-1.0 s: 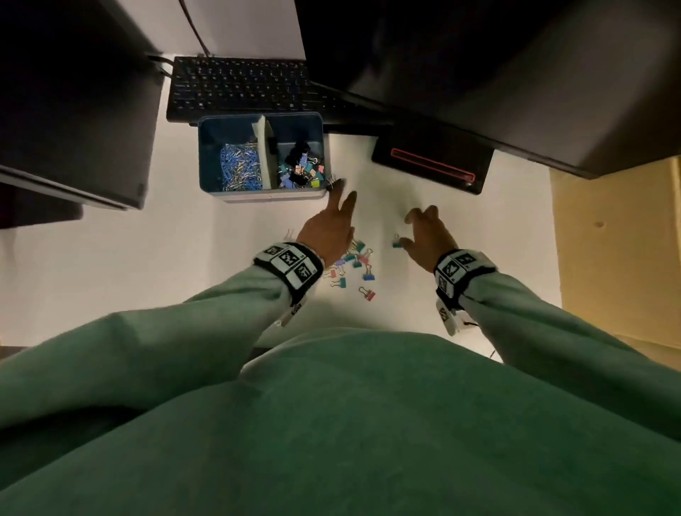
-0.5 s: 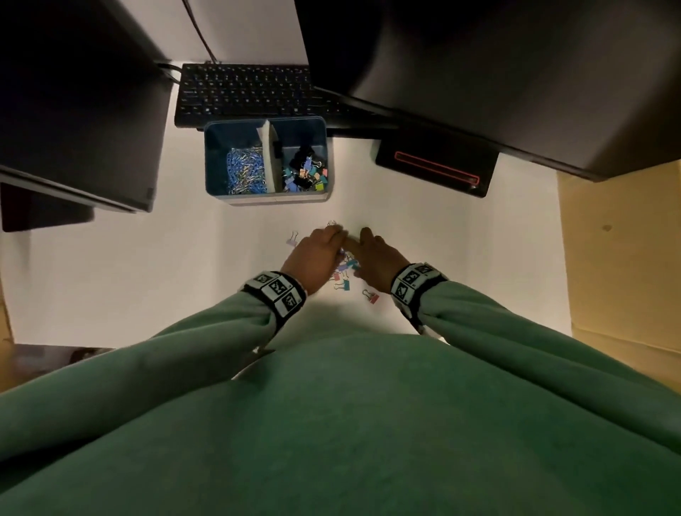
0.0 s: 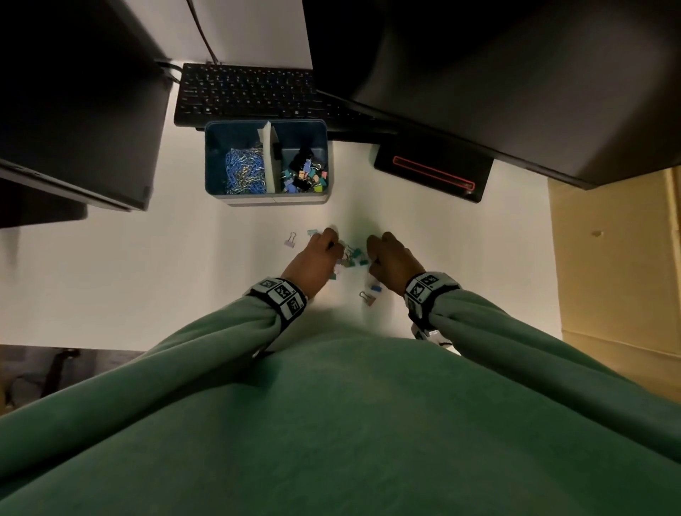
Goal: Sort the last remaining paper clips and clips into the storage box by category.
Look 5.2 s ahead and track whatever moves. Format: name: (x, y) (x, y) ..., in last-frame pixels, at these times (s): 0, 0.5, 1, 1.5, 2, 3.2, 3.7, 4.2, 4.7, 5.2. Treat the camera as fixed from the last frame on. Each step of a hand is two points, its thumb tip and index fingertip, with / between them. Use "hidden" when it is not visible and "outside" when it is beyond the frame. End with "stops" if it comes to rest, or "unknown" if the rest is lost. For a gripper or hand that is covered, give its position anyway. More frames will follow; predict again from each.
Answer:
pink binder clip: (368, 299) (365, 289) (365, 281) hidden hidden (360, 274) (360, 271) (360, 271) hidden hidden
black binder clip: hidden hidden (321, 244) (321, 247) (296, 179) hidden hidden hidden hidden hidden
bunch of colored binder clips: (352, 256) (352, 256) (352, 256) (352, 256) (352, 256) (352, 256) (343, 259) (326, 243) (306, 180) hidden
left hand: (331, 261)/(336, 256) (328, 228)/(333, 232) (322, 240)/(319, 217) (317, 253)/(322, 237) (307, 186)/(299, 146) (313, 192)/(312, 188) (344, 276)/(345, 244) (326, 251)/(329, 244) (310, 195)/(308, 181) (330, 255)/(325, 255)
right hand: (377, 266)/(373, 259) (366, 288)/(369, 256) (366, 278)/(371, 254) (325, 182)/(321, 178) (364, 282)/(362, 225) (358, 273)/(366, 253) (352, 218)/(356, 210) (359, 258)/(366, 226) (365, 269)/(364, 252) (392, 241)/(382, 247)

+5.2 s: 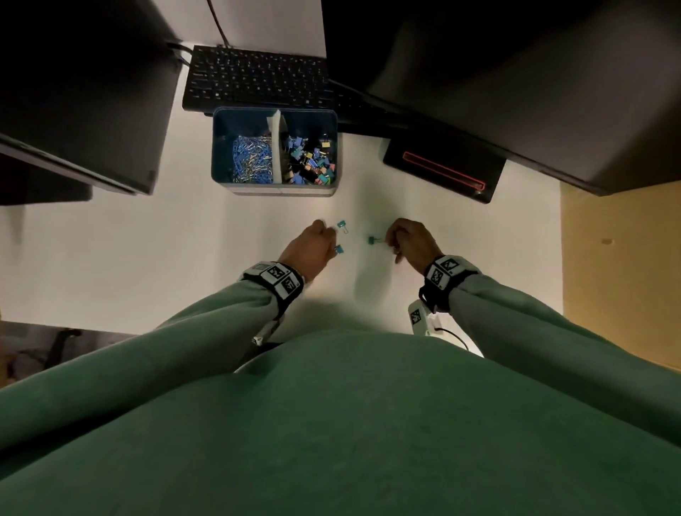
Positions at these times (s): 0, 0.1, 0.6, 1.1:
teal binder clip: (372, 240) (372, 240) (373, 239) (359, 189)
teal binder clip: (342, 225) (342, 225) (331, 211) (317, 194)
left hand: (334, 249)/(330, 249) (333, 246)/(330, 245) (340, 230)/(343, 215) (326, 201)/(322, 198)
right hand: (398, 238)/(387, 244) (395, 235)/(393, 242) (369, 240)/(381, 235) (352, 194)/(351, 192)

